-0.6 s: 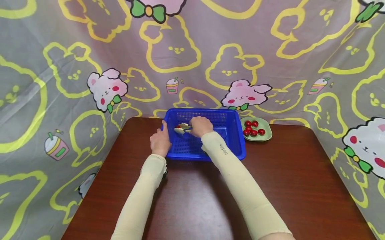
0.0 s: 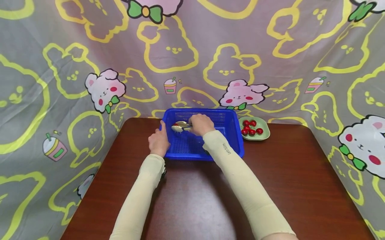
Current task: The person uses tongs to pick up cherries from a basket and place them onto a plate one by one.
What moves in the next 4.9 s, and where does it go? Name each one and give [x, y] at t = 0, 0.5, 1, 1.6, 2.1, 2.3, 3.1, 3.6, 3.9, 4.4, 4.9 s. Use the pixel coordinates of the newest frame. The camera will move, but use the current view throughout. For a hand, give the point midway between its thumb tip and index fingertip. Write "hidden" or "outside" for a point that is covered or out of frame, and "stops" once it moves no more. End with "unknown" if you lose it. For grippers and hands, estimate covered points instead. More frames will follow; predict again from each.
metal tongs with cream tips: [185, 127] [189, 123] [196, 122] [208, 121] [224, 122] [232, 123] [261, 124] [268, 125] [269, 127] [269, 129] [268, 132]
red cherry: [176, 125] [177, 119] [183, 117] [193, 114] [208, 114] [216, 114] [246, 112] [254, 113] [255, 115] [255, 118] [255, 121]
right hand: [189, 129] [192, 124] [201, 123] [214, 124] [231, 126] [240, 127] [269, 128] [275, 130] [276, 132] [275, 134] [274, 136]

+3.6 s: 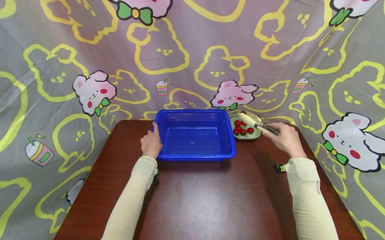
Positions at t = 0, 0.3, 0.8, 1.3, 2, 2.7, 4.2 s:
metal tongs with cream tips: [258, 124] [259, 126] [259, 129] [258, 131] [258, 133] stops
red cherry: [244, 113] [245, 115] [245, 118] [245, 121] hidden hidden hidden
right hand: [265, 129] [266, 131] [265, 133] [264, 135] [264, 137] stops

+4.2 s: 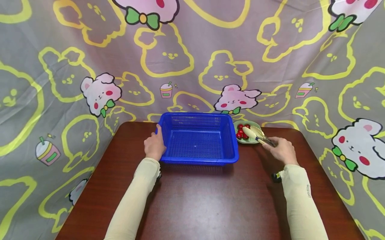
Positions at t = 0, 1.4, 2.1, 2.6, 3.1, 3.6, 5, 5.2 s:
metal tongs with cream tips: [259, 137] [259, 127] [245, 132] [242, 138] [247, 137] [265, 141] [267, 162] [267, 162]
right hand: [266, 142] [267, 132] [252, 136] [249, 141] [254, 141] [273, 146] [276, 166] [275, 166]

